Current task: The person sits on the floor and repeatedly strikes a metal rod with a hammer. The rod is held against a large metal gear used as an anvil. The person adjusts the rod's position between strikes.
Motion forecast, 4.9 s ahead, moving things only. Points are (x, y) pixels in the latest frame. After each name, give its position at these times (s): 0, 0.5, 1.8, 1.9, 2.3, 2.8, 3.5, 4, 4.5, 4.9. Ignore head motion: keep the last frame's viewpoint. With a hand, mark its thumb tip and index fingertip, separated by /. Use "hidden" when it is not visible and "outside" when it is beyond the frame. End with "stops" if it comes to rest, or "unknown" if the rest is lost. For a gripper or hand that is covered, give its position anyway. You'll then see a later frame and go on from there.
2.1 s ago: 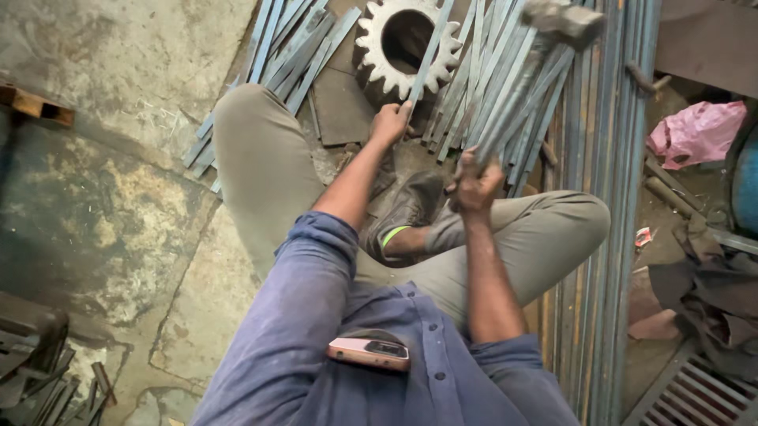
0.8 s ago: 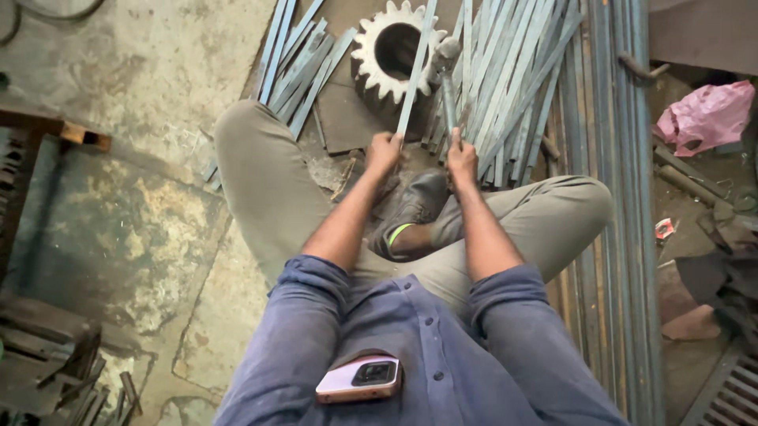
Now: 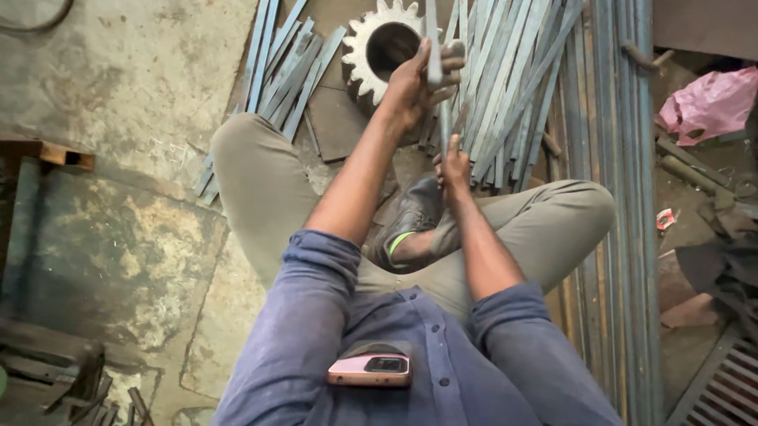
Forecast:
hammer with metal handle: (445, 109) (629, 77) (444, 110) (446, 111) (466, 79) (490, 57) (440, 68) (471, 33) (443, 83) (451, 104)
flat metal rod: (432, 35) (411, 59) (440, 13) (440, 13) (411, 63) (411, 58) (401, 95) (395, 106) (403, 87) (441, 27)
left hand: (426, 46)/(448, 60) (399, 123)/(396, 150) (437, 29)/(465, 42) (438, 28)/(465, 42) (407, 99)/(410, 103) (391, 122)/(392, 137) (381, 156)/(377, 161) (377, 169)/(377, 181) (401, 125)/(404, 125) (435, 44)/(456, 50)
right hand: (457, 137)/(439, 163) (559, 126)/(528, 107) (443, 137)/(445, 161) (443, 136)/(444, 162) (470, 124)/(455, 151) (478, 113)/(462, 119) (448, 111)/(450, 132) (464, 79)/(452, 93) (441, 125)/(447, 138) (445, 125)/(448, 141)

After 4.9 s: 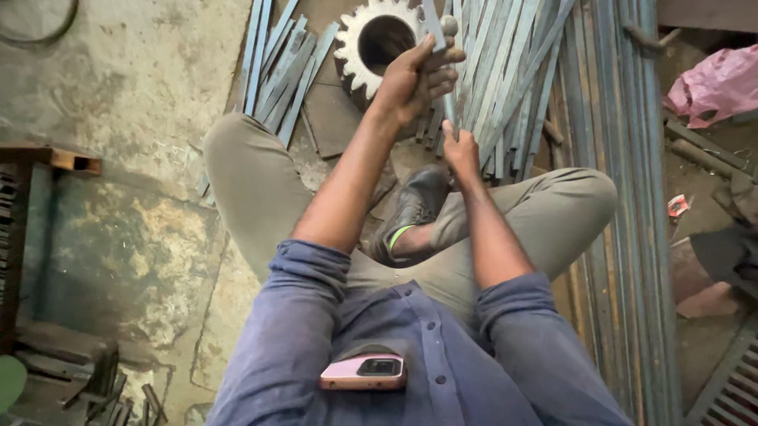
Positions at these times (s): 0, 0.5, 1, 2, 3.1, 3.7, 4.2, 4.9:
hammer with metal handle: (450, 99) (452, 103) (453, 75) (430, 83) (444, 68) outside (426, 40) (429, 53)
flat metal rod: (432, 21) (437, 18) (407, 66) (395, 67) (410, 54) (391, 104) (395, 77) outside
left hand: (427, 39)/(449, 43) (427, 16)/(457, 36) (409, 96)/(411, 94) (400, 143)/(391, 142) (390, 125)/(390, 154) (387, 152)/(380, 178) (389, 140)/(384, 164) (395, 61)/(399, 51)
right hand: (445, 121)/(450, 138) (448, 123)/(452, 141) (460, 116)/(452, 142) (437, 116)/(451, 130) (448, 102)/(446, 128) (454, 11)/(456, 41) (426, 94)/(437, 98) (427, 113)/(438, 117)

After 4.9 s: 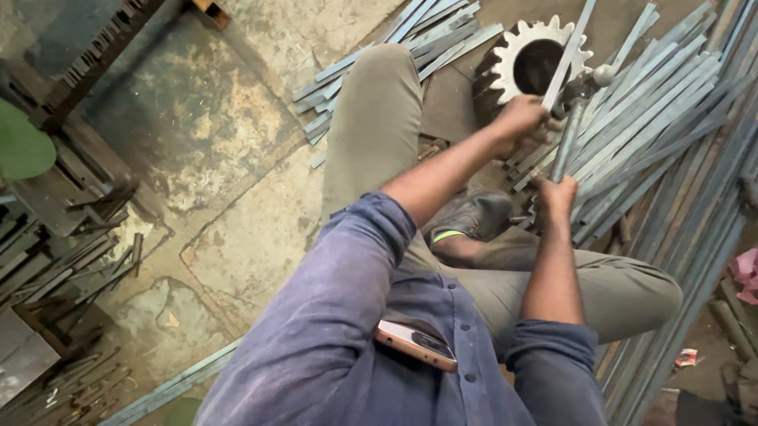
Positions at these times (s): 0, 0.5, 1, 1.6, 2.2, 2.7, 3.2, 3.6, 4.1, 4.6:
hammer with metal handle: (572, 128) (572, 135) (556, 145) (559, 145) (557, 146) stops
flat metal rod: (570, 53) (581, 47) (569, 58) (581, 62) (579, 60) (574, 60) (570, 60) (561, 52) (559, 54) (556, 69)
left hand: (547, 116)/(554, 111) (557, 89)/(571, 98) (537, 117)/(548, 106) (541, 114)/(548, 102) (536, 110)/(543, 86) (531, 106)/(537, 80) (521, 102)/(530, 84) (507, 88)/(511, 72) (501, 100)/(508, 94) (488, 128)/(488, 118)
right hand: (534, 174)/(542, 183) (529, 177)/(537, 183) (521, 187)/(536, 190) (524, 186)/(536, 189) (521, 189)/(533, 191) (521, 189)/(531, 190) (519, 188)/(530, 190) (517, 188)/(529, 189) stops

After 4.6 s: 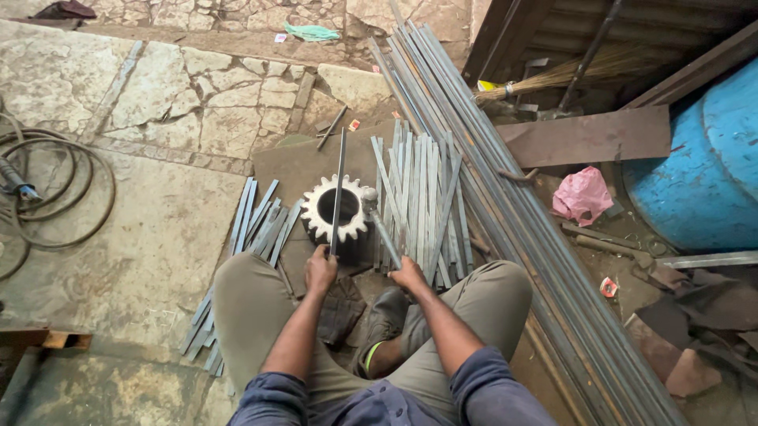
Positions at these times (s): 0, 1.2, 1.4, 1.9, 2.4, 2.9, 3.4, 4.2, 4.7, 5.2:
left hand: (334, 253)/(329, 247) (331, 272)/(327, 258) (331, 272)/(326, 258) (331, 271)/(326, 257) (332, 271)/(326, 257) (337, 271)/(328, 263) (331, 279)/(330, 266) (332, 282)/(328, 273) stops

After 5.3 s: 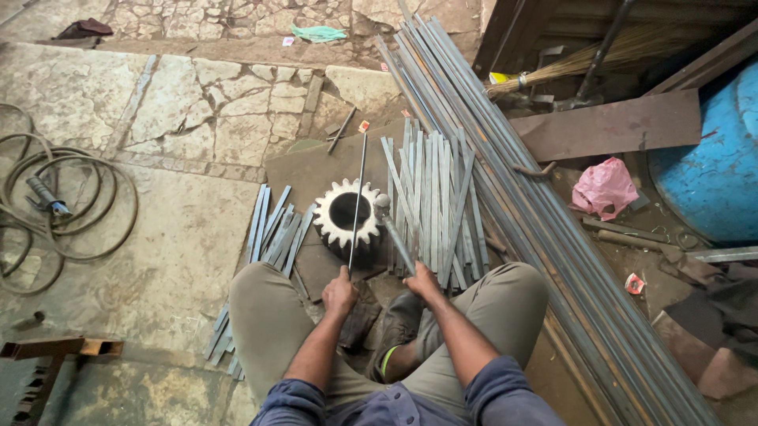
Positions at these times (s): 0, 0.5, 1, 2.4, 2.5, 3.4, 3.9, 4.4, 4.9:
hammer with metal handle: (394, 235) (395, 237) (393, 242) (399, 246) (400, 243) (397, 229) (400, 254) stops
flat metal rod: (358, 204) (357, 206) (359, 203) (362, 220) (365, 230) (351, 224) (348, 203) (346, 186) (348, 188)
left hand: (349, 283)/(346, 272) (356, 277)/(346, 270) (354, 241)/(367, 244) (361, 255)/(363, 254) (362, 274)/(364, 280) (355, 269)/(364, 290) (355, 228)/(369, 227) (347, 195)/(367, 204) (341, 193)/(372, 203)
right hand: (400, 278)/(408, 264) (400, 280)/(408, 266) (399, 289)/(409, 277) (408, 296)/(412, 291) (405, 293)/(410, 290) (402, 258)/(411, 274) (407, 277)/(416, 298) stops

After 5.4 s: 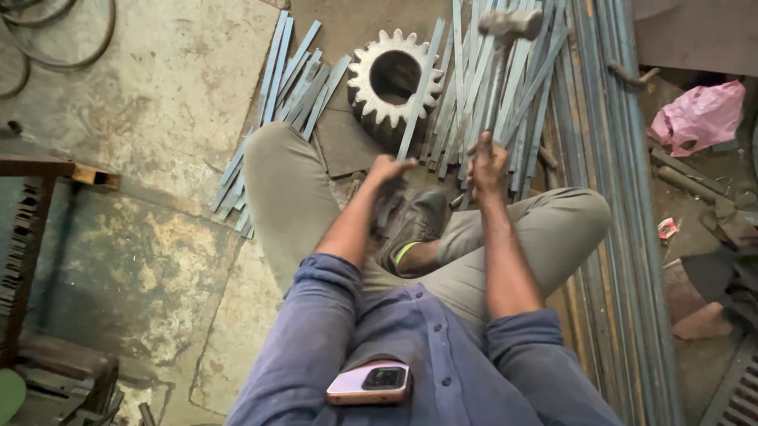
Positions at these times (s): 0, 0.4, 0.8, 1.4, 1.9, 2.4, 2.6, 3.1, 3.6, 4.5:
hammer with metal handle: (495, 80) (534, 48) (452, 89) (463, 102) (472, 90) (481, 57) (461, 95) (462, 110) (468, 130) (469, 126)
flat metal rod: (420, 91) (415, 117) (409, 125) outside (420, 109) (416, 117) (418, 119) (437, 71) (466, 52) (459, 50)
left hand: (411, 166)/(400, 174) (403, 174)/(399, 181) (403, 169)/(395, 176) (456, 68)/(443, 50) (403, 150)/(399, 167) (400, 170)/(404, 200) (404, 173)/(406, 197) (435, 93)/(446, 93) (457, 58)/(483, 61) (454, 56)/(476, 62)
right hand: (487, 135)/(472, 155) (508, 103)/(486, 103) (446, 136)/(462, 138) (454, 145)/(464, 150) (461, 133)/(468, 141) (479, 102)/(471, 115) (454, 147)/(465, 150) (457, 164)/(471, 157) stops

